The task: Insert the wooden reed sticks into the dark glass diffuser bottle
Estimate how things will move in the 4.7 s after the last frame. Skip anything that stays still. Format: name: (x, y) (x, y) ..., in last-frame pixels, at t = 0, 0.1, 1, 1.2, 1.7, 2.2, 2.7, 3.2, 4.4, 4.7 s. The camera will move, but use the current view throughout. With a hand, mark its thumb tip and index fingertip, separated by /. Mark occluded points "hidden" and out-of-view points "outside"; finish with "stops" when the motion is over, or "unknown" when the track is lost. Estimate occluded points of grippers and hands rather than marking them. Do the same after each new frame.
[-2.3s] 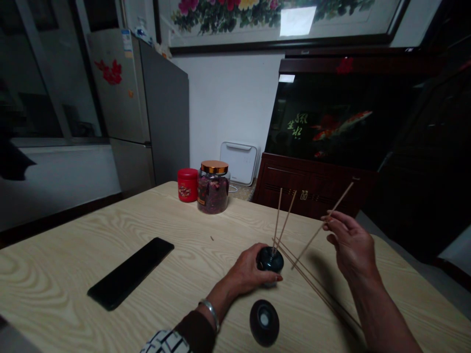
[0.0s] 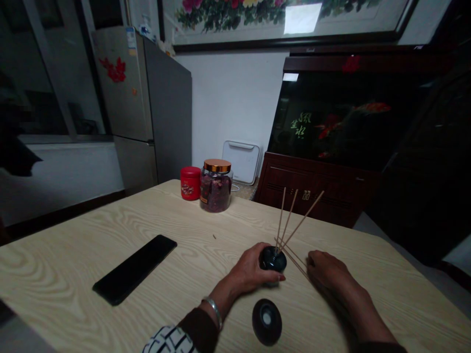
wooden reed stick: (303, 263) (303, 262) (332, 210) (323, 211) (303, 216) (298, 220) (298, 220) (298, 220) hidden hidden
wooden reed stick: hidden hidden hidden hidden hidden hidden (299, 270) (315, 257) (296, 220) (299, 220)
right hand: (312, 265)/(311, 268) (311, 264)/(311, 267) (329, 214)/(330, 212) (316, 216)/(318, 215) (298, 223)/(299, 224) (308, 226)/(302, 234) (307, 271)/(304, 271) (309, 248)/(307, 249) (289, 230)/(291, 232) (296, 247)/(298, 252)

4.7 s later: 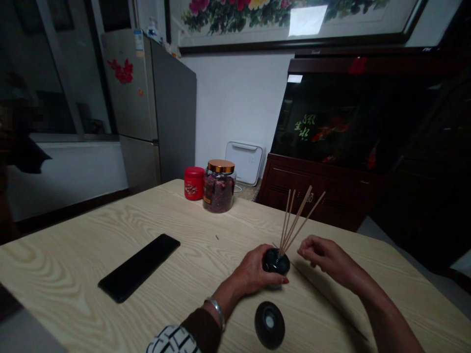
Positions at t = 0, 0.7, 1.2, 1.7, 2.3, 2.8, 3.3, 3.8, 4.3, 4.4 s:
dark glass diffuser bottle: (276, 264) (276, 264) (276, 264) (276, 264) (276, 264) (276, 262) (278, 234) (283, 235) stops
wooden reed stick: (318, 291) (305, 260) (342, 214) (320, 212) (297, 221) hidden hidden hidden hidden hidden
bundle of wooden reed sticks: hidden hidden hidden hidden (291, 220) (290, 221) (290, 198) (295, 196) stops
left hand: (289, 284)/(280, 254) (289, 284)/(279, 253) (288, 285)/(279, 254) (289, 284)/(278, 254) (288, 284)/(278, 255) (285, 295)/(272, 238) (278, 278)/(265, 236) (276, 251)/(275, 225) (265, 235)/(254, 155) (265, 232)/(253, 158)
right hand: (300, 250)/(302, 255) (310, 262)/(309, 264) (335, 220)/(335, 218) (308, 224)/(309, 226) (287, 239)/(290, 245) (276, 271)/(273, 251) (275, 229)/(279, 222) (313, 245)/(309, 224) unknown

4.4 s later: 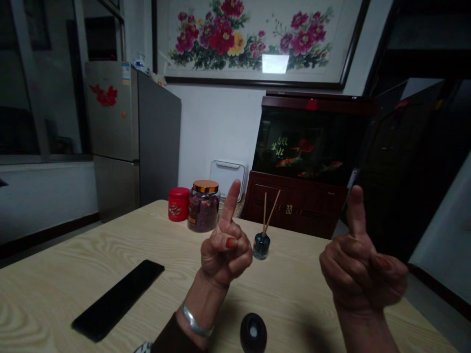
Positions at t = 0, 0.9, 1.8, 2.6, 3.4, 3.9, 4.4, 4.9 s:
dark glass diffuser bottle: (261, 246) (260, 245) (255, 278) (255, 281) (252, 276) stops
round dark lid: (253, 333) (253, 333) (253, 333) (253, 333) (268, 262) (259, 261) stops
bundle of wooden reed sticks: (269, 212) (269, 213) (269, 238) (292, 288) (309, 303) stops
left hand: (238, 242)/(232, 188) (244, 268)/(245, 263) (264, 302)/(261, 262) (263, 301)/(260, 268) stops
right hand: (374, 237)/(343, 192) (256, 241)/(263, 232) (255, 253)/(250, 258) (289, 306)/(287, 295) (264, 271)/(265, 251) (255, 268)/(257, 248) (265, 264)/(276, 237) (290, 250)/(290, 241)

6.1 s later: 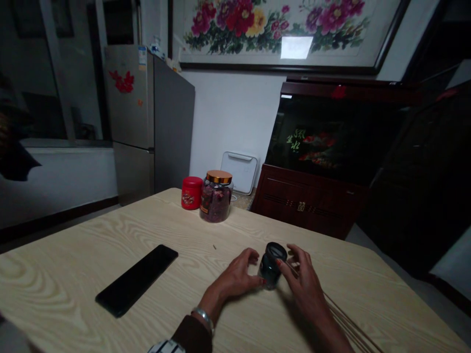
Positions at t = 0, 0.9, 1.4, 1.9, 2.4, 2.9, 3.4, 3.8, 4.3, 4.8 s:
dark glass diffuser bottle: (270, 271) (279, 274) (279, 274) (269, 266) stops
round dark lid: (276, 253) (283, 255) (283, 255) (273, 251) (274, 252) (274, 253) (278, 247) (281, 313) (261, 325) (261, 325)
left hand: (264, 283)/(258, 261) (266, 186)/(262, 226) (256, 212)/(252, 242) (279, 285)/(273, 258) stops
right hand: (281, 260)/(285, 252) (379, 208)/(367, 261) (318, 228)/(317, 265) (268, 255)/(274, 250) (270, 257)/(272, 246) (273, 263)/(264, 242) (284, 257)/(272, 234) (280, 327)/(284, 298) (304, 292)/(303, 289) (316, 288)/(314, 293)

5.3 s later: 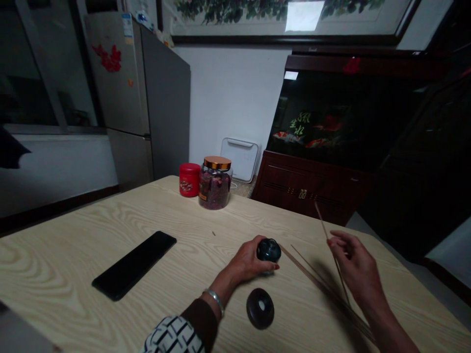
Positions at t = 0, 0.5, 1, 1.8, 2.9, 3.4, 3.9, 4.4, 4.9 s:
wooden reed stick: (333, 251) (311, 213) (293, 217) (295, 220) stops
wooden reed stick: hidden hidden hidden (314, 270) (328, 224) (322, 218) (297, 223) stops
right hand: (329, 241)/(330, 235) (313, 210)/(319, 206) (293, 216)/(296, 214) (320, 268)/(318, 271) (334, 222)/(334, 220) (318, 219)/(320, 219) (291, 228)/(292, 230) (307, 260)/(307, 263) (307, 259)/(310, 263)

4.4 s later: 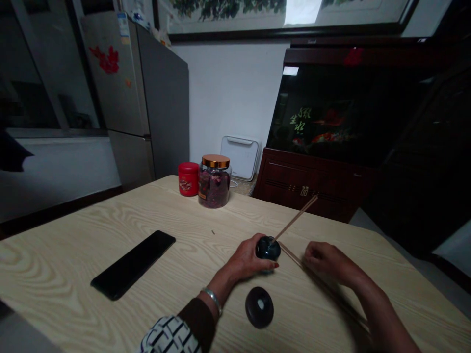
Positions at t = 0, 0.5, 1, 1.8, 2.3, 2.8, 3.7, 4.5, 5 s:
wooden reed stick: hidden (305, 257) (305, 260) (325, 222) (327, 211) (306, 216) (302, 215) stops
wooden reed stick: hidden hidden hidden hidden hidden hidden (307, 264) (312, 256) (318, 233)
right hand: (307, 258)/(308, 260) (308, 256)/(312, 261) (309, 263)/(310, 265) (328, 219)/(329, 221) (318, 216)/(319, 218) (296, 222)/(298, 225) (314, 269)/(312, 267) (314, 258)/(315, 262) (320, 227)/(320, 230)

